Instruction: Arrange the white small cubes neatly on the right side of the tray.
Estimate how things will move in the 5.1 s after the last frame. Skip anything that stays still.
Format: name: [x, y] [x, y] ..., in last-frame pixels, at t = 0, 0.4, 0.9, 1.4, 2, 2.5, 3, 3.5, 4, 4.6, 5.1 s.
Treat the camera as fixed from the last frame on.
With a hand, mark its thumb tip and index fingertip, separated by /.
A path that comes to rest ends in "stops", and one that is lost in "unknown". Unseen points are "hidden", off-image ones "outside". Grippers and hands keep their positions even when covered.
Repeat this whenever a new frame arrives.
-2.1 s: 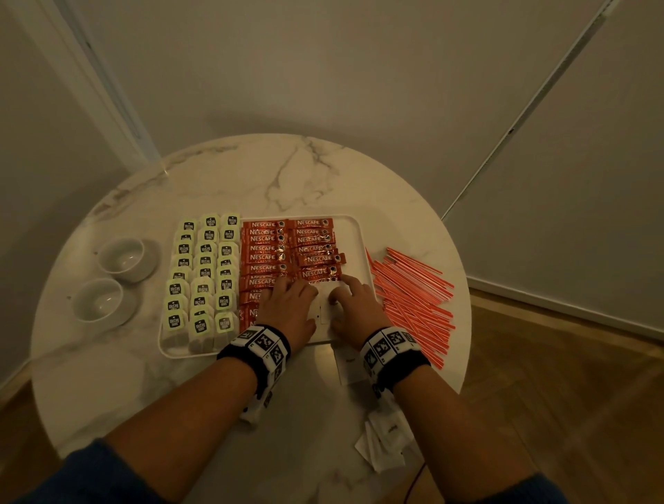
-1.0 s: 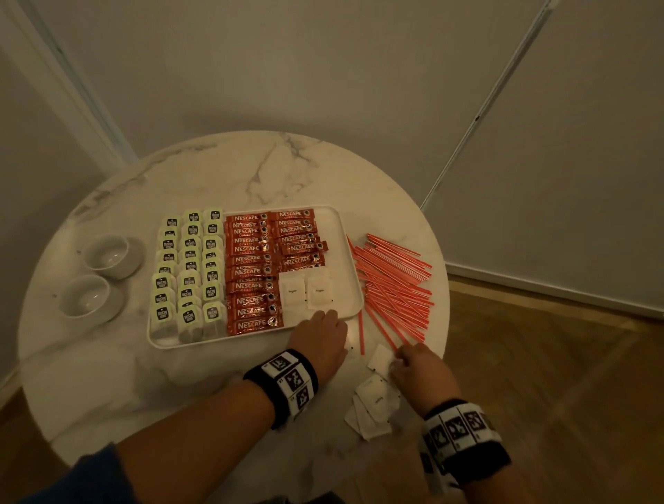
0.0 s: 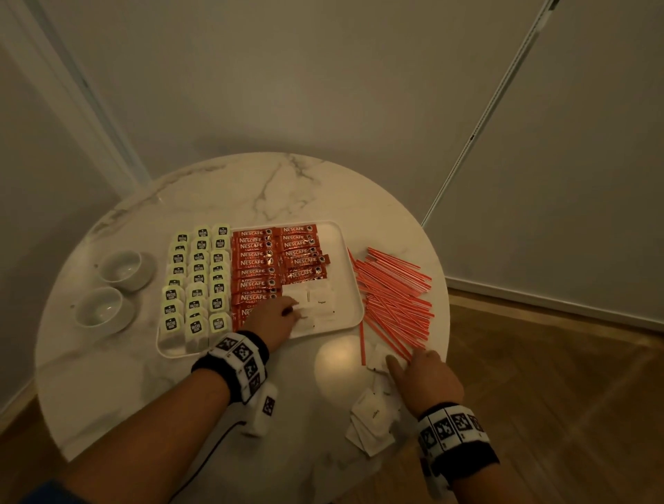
white sugar packet: [380, 361] [385, 363] [388, 352] [323, 302] [320, 304] [318, 306] [317, 305] [323, 309] stops
white sugar packet: [375, 413] [375, 413] [375, 413] [375, 413] hidden hidden hidden [375, 411] [361, 418] [293, 382] [256, 353]
white sugar packet: [386, 393] [386, 393] [386, 393] hidden hidden hidden hidden [390, 388] [375, 396] [322, 364] [293, 347]
left hand: [297, 308]/[297, 308] [294, 305]/[289, 286] [309, 319]/[313, 302] [308, 321]/[303, 299] [306, 319]/[302, 301] [304, 318]/[305, 296] [305, 317]/[305, 294] [370, 417]/[381, 384] [356, 438]/[365, 400] [293, 384]/[291, 377] [261, 349]/[253, 341]
right hand: [387, 355]/[407, 362] [385, 365]/[406, 375] [401, 350]/[400, 352] [325, 299]/[325, 289] [331, 310]/[329, 295] [324, 308]/[322, 300] [323, 303]/[321, 280] [393, 396]/[397, 376] [374, 400]/[381, 384] [342, 351]/[337, 346] [320, 334]/[321, 325]

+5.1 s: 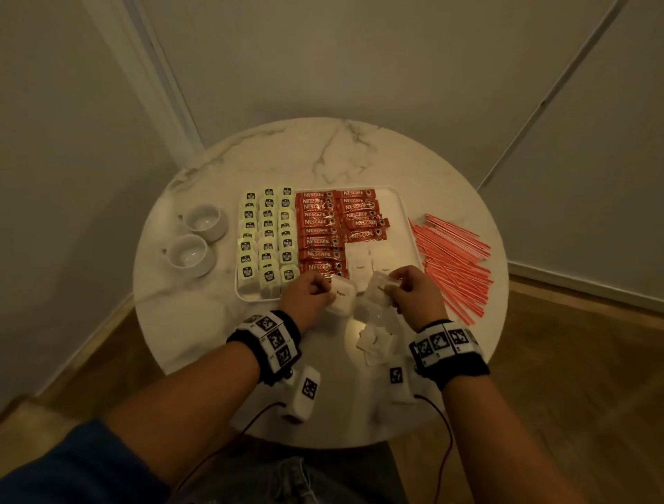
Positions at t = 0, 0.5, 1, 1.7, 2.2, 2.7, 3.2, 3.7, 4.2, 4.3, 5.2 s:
white sugar packet: [341, 294] [372, 261] [378, 258] [383, 254] [384, 253] [384, 253] [384, 253] hidden hidden hidden hidden
white sugar packet: [379, 290] [398, 256] [403, 245] [406, 245] [408, 250] [408, 250] [408, 250] hidden hidden hidden hidden
white sugar packet: [376, 341] [376, 341] [376, 341] [376, 341] [377, 340] [388, 316] [406, 271] [362, 266] [367, 257] hidden hidden
white sugar packet: hidden [380, 351] [380, 351] [380, 351] [380, 351] [377, 317] [376, 281] [353, 315] [353, 277] [357, 268] [383, 246]
left hand: [332, 297]/[327, 289] [356, 270]/[356, 267] [366, 280]/[364, 262] [364, 278]/[363, 259] [381, 356]/[378, 313] [384, 326]/[383, 314] [371, 281]/[372, 279] [352, 309]/[352, 307] [346, 287]/[351, 278] [352, 281]/[356, 272] [385, 262]/[387, 269]
right hand: [388, 287]/[390, 279] [398, 262]/[390, 255] [390, 275]/[381, 253] [394, 276]/[383, 254] [382, 335]/[388, 324] [393, 319]/[398, 318] [420, 263]/[412, 254] [374, 259]/[366, 260] [372, 257]/[374, 247] [368, 250]/[373, 250] [387, 247]/[390, 257]

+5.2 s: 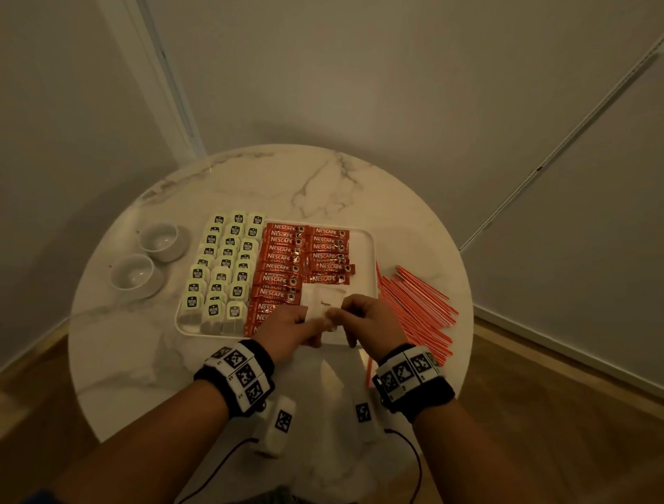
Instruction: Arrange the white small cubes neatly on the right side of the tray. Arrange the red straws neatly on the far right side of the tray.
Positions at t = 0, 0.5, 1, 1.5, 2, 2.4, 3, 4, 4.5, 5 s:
white sugar packet: [327, 304] [329, 326] [340, 323] stops
bundle of red straws: [421, 327] [421, 327] [421, 327] [421, 327] [421, 327] [405, 328] [400, 316] [346, 355] [340, 361] [344, 334]
left hand: [327, 321]/[329, 329] [306, 310]/[314, 325] [313, 341]/[323, 331] [312, 344]/[318, 328] [316, 350]/[323, 341] [342, 383]/[349, 379] [363, 372]/[369, 369] [366, 377]/[369, 331] [359, 381]/[362, 356] [365, 339]/[365, 306]
right hand: [329, 307]/[334, 317] [337, 329]/[339, 343] [349, 324]/[351, 331] [345, 323]/[352, 332] [366, 323]/[377, 319] [382, 331]/[406, 303] [392, 322]/[401, 310] unknown

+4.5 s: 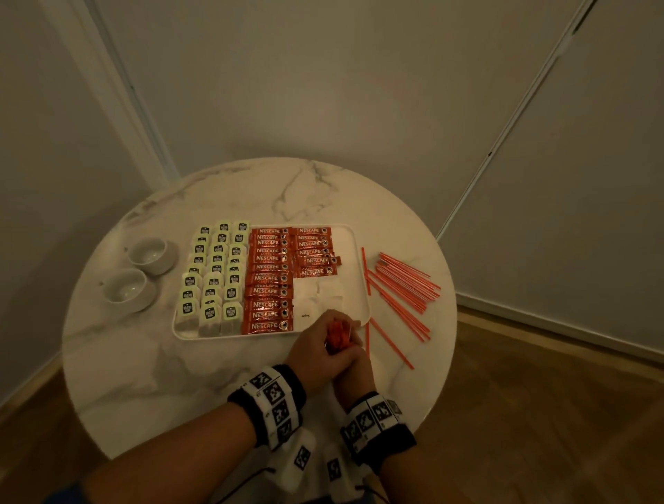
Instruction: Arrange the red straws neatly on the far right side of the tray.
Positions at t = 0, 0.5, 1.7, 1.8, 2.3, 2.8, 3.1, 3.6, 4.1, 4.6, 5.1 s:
bundle of red straws: [338, 336] [338, 311] [347, 247] [357, 242] [344, 243] [343, 250] stops
left hand: [358, 348]/[359, 323] [359, 308]/[354, 279] [309, 278]/[301, 256] [308, 279]/[301, 254] [306, 279]/[301, 254] [298, 281]/[297, 258] [299, 282]/[300, 267] [297, 289]/[297, 271] [300, 290]/[301, 272] [309, 289]/[308, 265] [304, 288]/[302, 264]

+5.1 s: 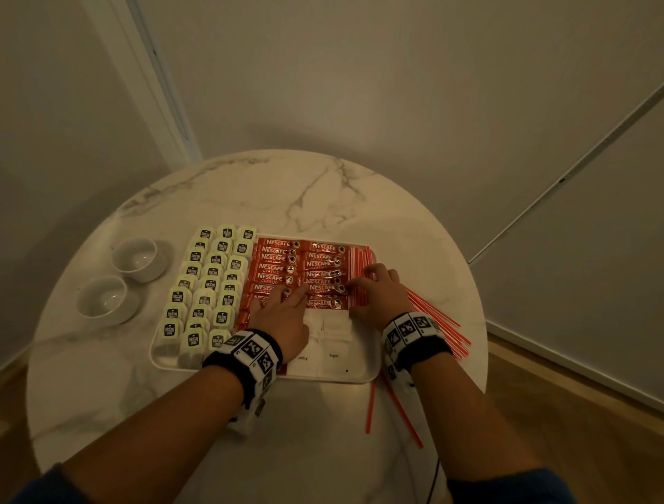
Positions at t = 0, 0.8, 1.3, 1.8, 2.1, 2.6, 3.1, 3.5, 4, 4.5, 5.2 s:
bundle of red straws: [438, 323] [438, 323] [438, 323] [422, 335] [442, 357] [482, 360] [517, 359] [524, 366] [539, 344] [459, 375] [400, 356]
single red straw: [370, 407] [370, 407] [370, 407] [373, 390] hidden hidden hidden hidden hidden hidden hidden
single red straw: [404, 413] [404, 413] [404, 413] [404, 413] [404, 410] [429, 393] [430, 403] [431, 409] [427, 409] hidden hidden
left hand: [306, 324]/[308, 292] [316, 328]/[318, 299] [317, 325]/[320, 298] [373, 421]/[388, 395] [382, 415]/[388, 394] [398, 404]/[408, 385] [400, 402]/[405, 381] [402, 406]/[403, 390] [399, 406]/[398, 393] [438, 365]/[412, 329] [371, 321]/[387, 324]
right hand: [346, 306]/[347, 283] [343, 283]/[330, 257] [371, 274]/[365, 255] [391, 341]/[426, 306] [417, 346]/[432, 334] [456, 354]/[467, 347] [487, 351]/[490, 352] [481, 353]/[481, 367] [484, 333]/[481, 317] [382, 365]/[392, 337] [368, 385]/[352, 330]

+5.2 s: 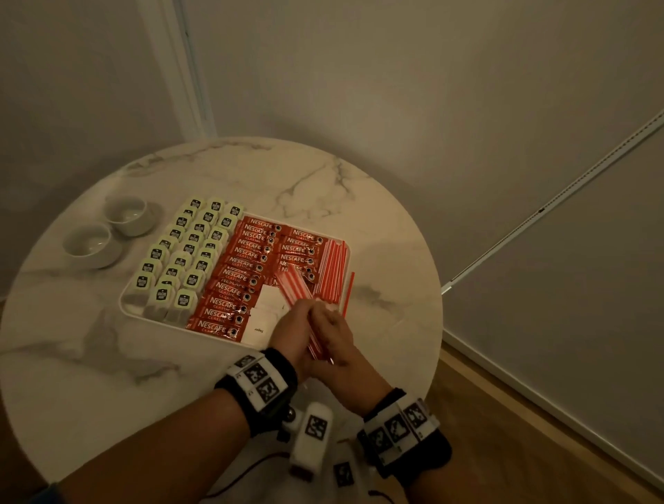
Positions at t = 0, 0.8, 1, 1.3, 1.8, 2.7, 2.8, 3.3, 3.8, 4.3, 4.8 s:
bundle of red straws: [305, 311] [290, 308] [291, 296] [304, 292] [305, 283] [340, 389] [334, 387] [335, 349] [352, 302] [326, 321] [325, 335]
single red straw: [349, 294] [358, 303] [408, 316] [410, 308] [414, 292] hidden hidden hidden hidden hidden hidden
left hand: [322, 303]/[338, 309] [308, 311]/[309, 306] [306, 296]/[308, 291] [311, 303]/[315, 298] [324, 277]/[320, 268] [360, 403]/[355, 393] [353, 401]/[353, 380] [332, 373]/[343, 368] [305, 328]/[333, 345] [293, 302]/[313, 305] [297, 356]/[296, 347]
right hand: [305, 359]/[302, 307] [360, 310]/[367, 307] [400, 319]/[429, 322] [436, 344]/[433, 347] [420, 314]/[413, 311] [310, 445]/[315, 415] [313, 424]/[319, 401] [309, 349]/[317, 340] [335, 293]/[340, 281] [305, 326]/[307, 322] [315, 352]/[337, 338]

